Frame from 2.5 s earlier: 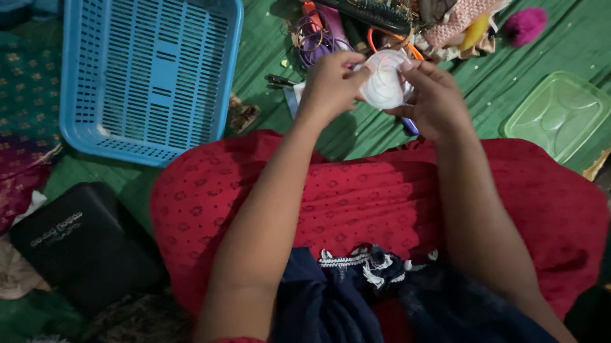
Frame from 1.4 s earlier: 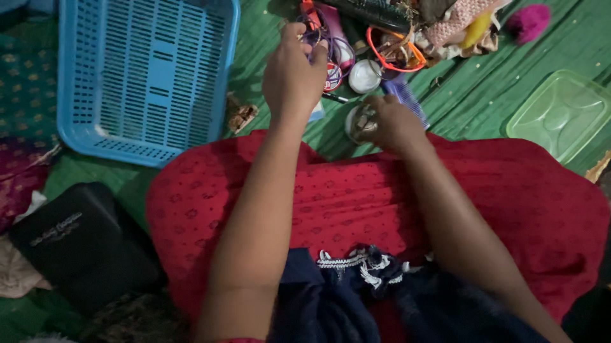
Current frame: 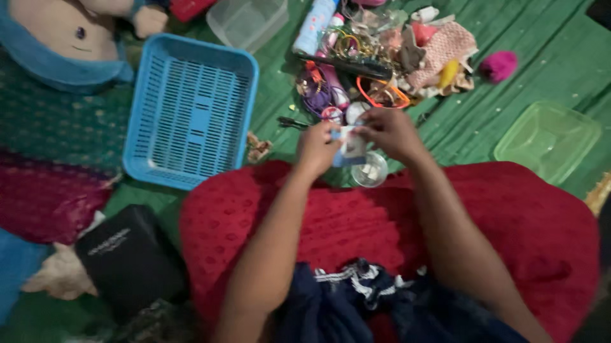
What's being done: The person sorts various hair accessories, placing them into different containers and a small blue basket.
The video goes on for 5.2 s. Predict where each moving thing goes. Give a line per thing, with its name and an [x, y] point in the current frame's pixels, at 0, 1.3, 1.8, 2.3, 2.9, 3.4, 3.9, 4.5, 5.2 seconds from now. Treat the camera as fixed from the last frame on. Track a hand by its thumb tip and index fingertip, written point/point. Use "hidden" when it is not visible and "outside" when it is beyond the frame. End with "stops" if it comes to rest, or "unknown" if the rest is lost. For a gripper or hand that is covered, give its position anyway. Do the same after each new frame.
small blue packet: [349, 146] [326, 113] [337, 109] [346, 110] [340, 121] [337, 135] hidden hidden [347, 154]
clear rectangular plastic box: [247, 19] [247, 19] [247, 19] [247, 19] [247, 19] [247, 19] [247, 19] [247, 19] [490, 107]
left hand: [345, 139]/[340, 127] [337, 99]/[344, 92] [341, 98]/[346, 92] [347, 106]/[351, 100] [340, 100]/[346, 98] [324, 92]/[300, 77] [339, 88]/[294, 67] [317, 78]/[268, 65] [335, 102]/[298, 84]
right hand: [358, 131]/[358, 123] [344, 128]/[348, 103] [350, 127]/[360, 94] [359, 131]/[363, 94] [364, 117]/[373, 94] [359, 131]/[361, 122] [330, 100]/[327, 80] [288, 47]/[278, 28] [513, 101]/[522, 102]

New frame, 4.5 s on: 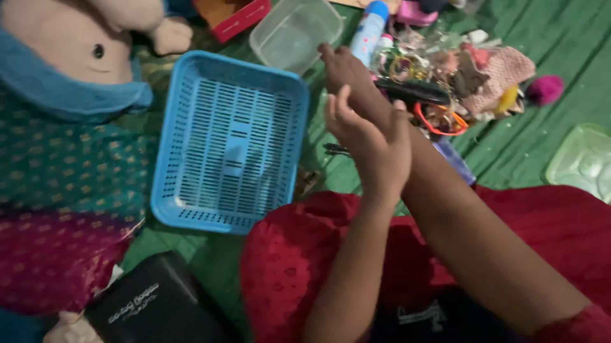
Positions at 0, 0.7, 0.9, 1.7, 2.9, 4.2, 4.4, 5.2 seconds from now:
small round clear container: [413, 198] [413, 198] [413, 198] [413, 198] [413, 198] [438, 201] [438, 201] [502, 164]
small blue packet: hidden [400, 178] [400, 178] [413, 178] [509, 169] [496, 161] [494, 167] [540, 174]
clear rectangular plastic box: [295, 34] [550, 131] [536, 145] [500, 151] stops
left hand: [400, 104]/[344, 89] [392, 125]/[356, 106] [395, 132]/[363, 108] [390, 177]/[380, 171] [412, 199]/[408, 177] [416, 198]/[410, 178] [411, 197]/[406, 178] [434, 159]/[434, 143]
right hand: [330, 65]/[321, 44] [565, 125]/[573, 126] [562, 154]/[554, 143] [442, 179]/[439, 161] [498, 168]/[489, 158] [473, 187]/[468, 155] [484, 183]/[479, 154] [465, 160]/[456, 146]

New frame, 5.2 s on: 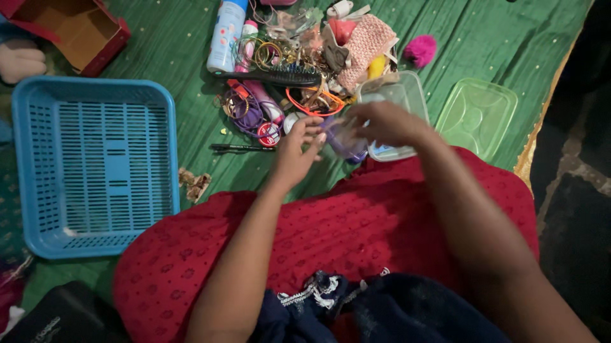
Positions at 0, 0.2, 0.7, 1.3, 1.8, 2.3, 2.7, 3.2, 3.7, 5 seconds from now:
small round clear container: [342, 136] [397, 87] [368, 102] [263, 182] stops
small blue packet: [382, 149] [382, 149] [382, 149] [382, 149] [382, 149] [382, 149] [382, 149] [382, 149] [321, 177] [332, 177]
clear rectangular plastic box: [393, 114] [393, 114] [393, 114] [396, 114] [323, 185] [328, 164] [321, 161] [318, 163] [321, 166] [321, 166]
left hand: [322, 137]/[320, 121] [317, 130]/[315, 115] [309, 126]/[290, 95] [275, 109]/[243, 89] [272, 114]/[257, 98] [239, 106]/[213, 89] [236, 106]/[215, 91] [254, 113]/[245, 106] stops
right hand: [354, 132]/[346, 119] [414, 93]/[416, 77] [390, 124]/[397, 97] [420, 93]/[415, 80] [323, 160]/[309, 156] [331, 140]/[322, 132] [322, 134]/[316, 128] [320, 152]/[315, 145] [330, 158]/[317, 153] [342, 122]/[327, 98]

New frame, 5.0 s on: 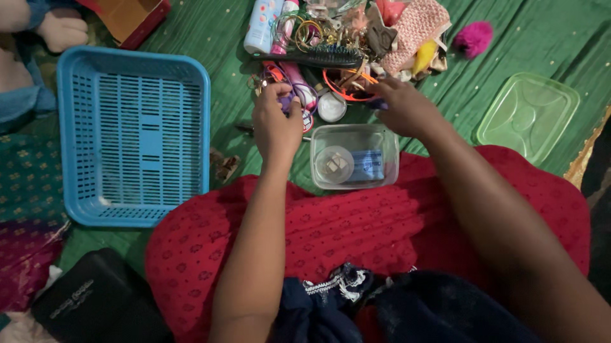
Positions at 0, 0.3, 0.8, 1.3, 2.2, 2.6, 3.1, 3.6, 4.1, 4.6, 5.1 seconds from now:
orange plastic headband: [351, 85] [381, 98] [412, 100] stops
peach crochet headband with bow: [416, 32] [416, 32] [416, 35] [410, 34] [362, 115] [360, 141] [360, 132] [368, 137] [374, 133] [339, 142] [339, 142]
yellow fluffy flower hair clip: [425, 55] [425, 55] [425, 55] [425, 55] [425, 55] [425, 55] [425, 55] [425, 55] [429, 49] [385, 114] [379, 135]
left hand: [296, 99]/[286, 91] [297, 100]/[288, 92] [300, 101]/[292, 95] [331, 104]/[335, 91] [345, 119]/[352, 101] [334, 134]/[336, 123] [349, 143]/[349, 134] [349, 153]/[347, 134] [354, 136]/[345, 116] [376, 130]/[375, 109] [369, 139]/[363, 138]
right hand: [380, 111]/[366, 85] [410, 95]/[422, 102] [419, 55]/[424, 29] [448, 32]/[439, 10] [388, 109]/[376, 81] [385, 136]/[391, 123] [374, 156]/[363, 129] [380, 127]/[377, 114] [422, 72]/[428, 55] [399, 119]/[393, 107] [392, 139]/[399, 137]

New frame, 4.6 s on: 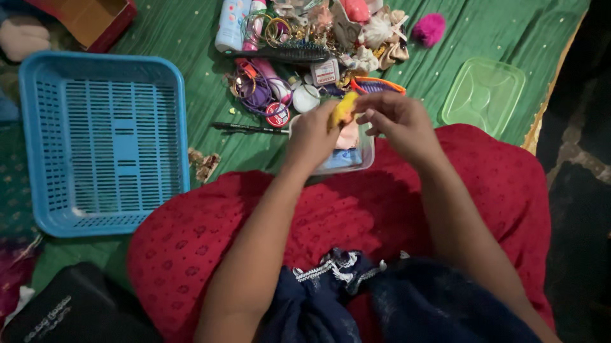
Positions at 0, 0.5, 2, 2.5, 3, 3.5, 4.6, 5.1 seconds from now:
yellow fluffy flower hair clip: [345, 109] [346, 130] [345, 130] [345, 130] [345, 130] [345, 130] hidden hidden
magenta pompom hair clip: [429, 30] [429, 30] [429, 30] [337, 107] [348, 140] [338, 141] [344, 136] [344, 136]
white pompom hair accessory: [376, 31] [376, 31] [376, 31] [376, 31] [376, 31] [376, 31] [372, 34] [347, 112]
left hand: [344, 125]/[341, 104] [339, 134]/[334, 134] [336, 138]/[325, 123] [338, 110]/[346, 116] [350, 148]/[354, 130] [334, 155]/[342, 129] [339, 143]/[344, 123] [328, 103]/[350, 114]
right hand: [364, 113]/[358, 102] [361, 133]/[367, 130] [425, 68]/[428, 30] [369, 142]/[353, 124] [362, 133]/[356, 122] [361, 135]/[358, 134] [393, 71]/[377, 42] [386, 120]/[373, 116]

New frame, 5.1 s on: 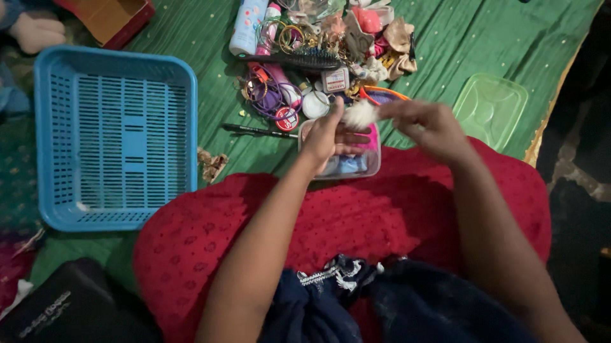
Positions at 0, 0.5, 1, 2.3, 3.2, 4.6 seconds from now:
white pompom hair accessory: [360, 114] [358, 128] [343, 122] [342, 116] [361, 134] [364, 135]
left hand: [339, 106]/[358, 117] [359, 132]/[365, 116] [346, 123]/[346, 109] [349, 126]/[346, 99] [341, 149]/[344, 124] [336, 145]/[342, 121]
right hand: [396, 124]/[384, 120] [385, 97]/[364, 107] [381, 97]/[383, 79] [359, 115]/[363, 99] [367, 119]/[364, 112] [380, 112]/[371, 86]

